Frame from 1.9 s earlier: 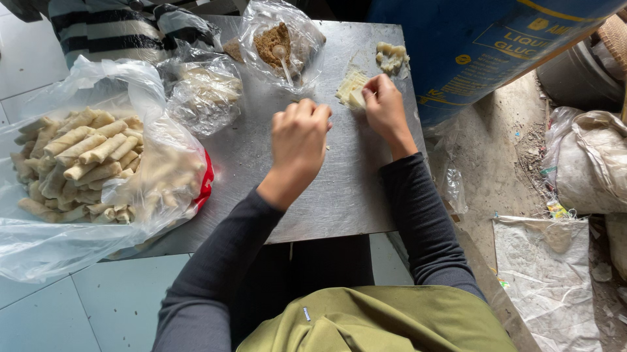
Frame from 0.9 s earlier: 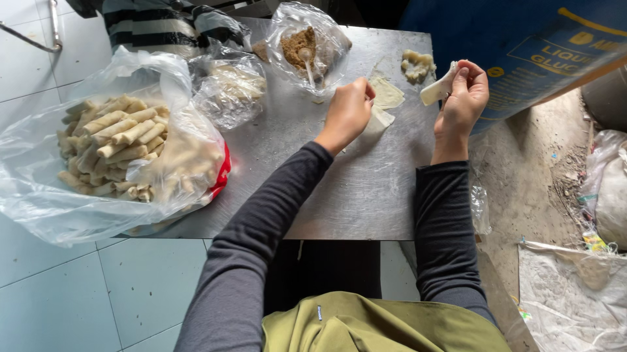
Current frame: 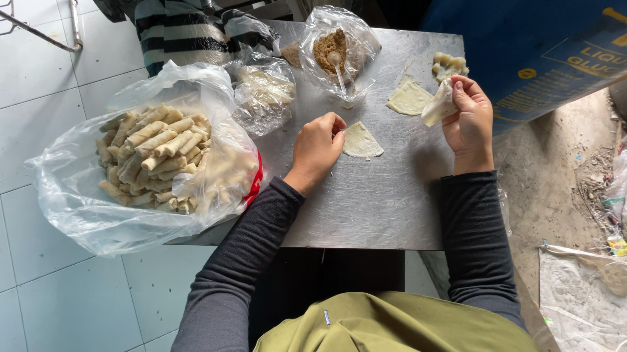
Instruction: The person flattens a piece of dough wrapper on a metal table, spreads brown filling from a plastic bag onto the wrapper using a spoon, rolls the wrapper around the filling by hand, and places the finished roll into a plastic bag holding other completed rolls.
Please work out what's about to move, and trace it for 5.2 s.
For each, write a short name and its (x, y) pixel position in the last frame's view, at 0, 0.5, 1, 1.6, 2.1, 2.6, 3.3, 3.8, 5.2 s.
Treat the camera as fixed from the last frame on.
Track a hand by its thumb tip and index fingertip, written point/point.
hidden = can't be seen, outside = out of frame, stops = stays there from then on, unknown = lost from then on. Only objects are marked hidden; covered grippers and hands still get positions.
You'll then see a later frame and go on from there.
thin triangular dough wrapper: (438, 104) (434, 105) (437, 104) (435, 104) (429, 108) (389, 133) stops
small clear plastic spoon: (338, 68) (338, 68) (338, 68) (338, 68) (338, 68) (338, 69) (345, 35) (353, 50) (359, 56)
left hand: (341, 132)/(339, 128) (345, 131)/(344, 127) (344, 130)/(343, 126) (344, 130)/(342, 125) (338, 132)/(334, 126) (336, 137)/(332, 130) (338, 137)/(334, 129) (337, 137)/(333, 130) (332, 142)/(331, 133)
right hand: (460, 82)/(455, 78) (458, 82)/(452, 79) (461, 82)/(456, 79) (459, 82)/(454, 79) (433, 96)/(429, 95) (354, 99)/(346, 78) (352, 35)/(353, 36) (365, 37)/(358, 43) (390, 44)/(378, 49)

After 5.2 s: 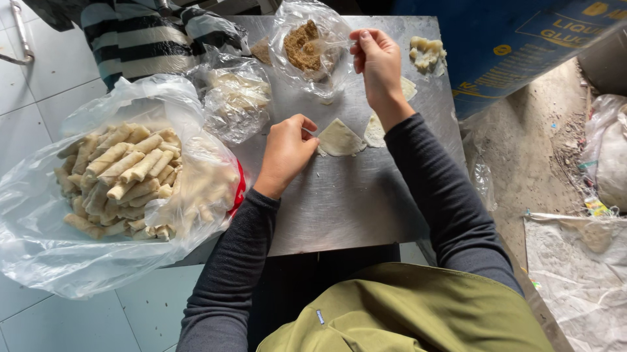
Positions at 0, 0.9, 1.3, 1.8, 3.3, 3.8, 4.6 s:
small clear plastic spoon: (333, 45) (347, 149) (360, 105) (310, 61) stops
left hand: (314, 137)/(313, 128) (316, 144)/(314, 133) (322, 139)/(319, 131) (326, 141)/(326, 131) (331, 148)/(329, 144) (330, 143)/(327, 143) (329, 136)/(329, 140)
right hand: (364, 30)/(352, 36) (380, 156)/(368, 156) (393, 117)/(385, 112) (361, 146)/(364, 135) (343, 151)/(346, 138) (342, 152)/(337, 146) (340, 143)/(340, 141)

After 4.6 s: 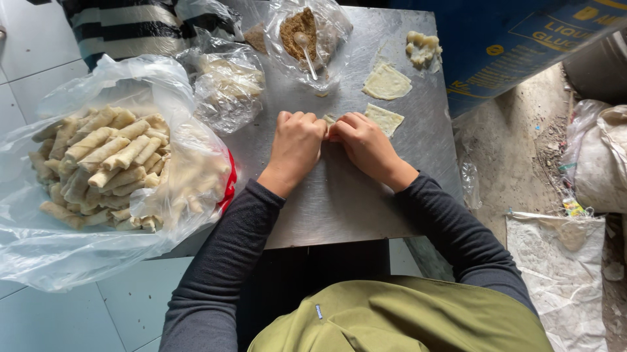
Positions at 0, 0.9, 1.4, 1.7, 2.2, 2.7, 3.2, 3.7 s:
thin triangular dough wrapper: (383, 119) (383, 119) (383, 119) (383, 119) (375, 127) (342, 122) (344, 126) (349, 128)
small clear plastic spoon: (306, 51) (306, 51) (306, 51) (306, 51) (306, 51) (306, 51) (306, 50) (316, 20)
left hand: (321, 130)/(322, 134) (326, 124)/(320, 123) (320, 123)/(317, 124) (319, 125)/(314, 126) (329, 120)/(320, 113) (130, 214)/(121, 213) (316, 142)/(301, 140) (337, 128)/(328, 126)
right hand: (333, 137)/(333, 135) (331, 131)/(337, 123) (331, 130)/(335, 122) (330, 125)/(335, 120) (363, 134)/(371, 116) (339, 117)/(341, 111) (321, 68)/(312, 55) (325, 17)/(327, 19)

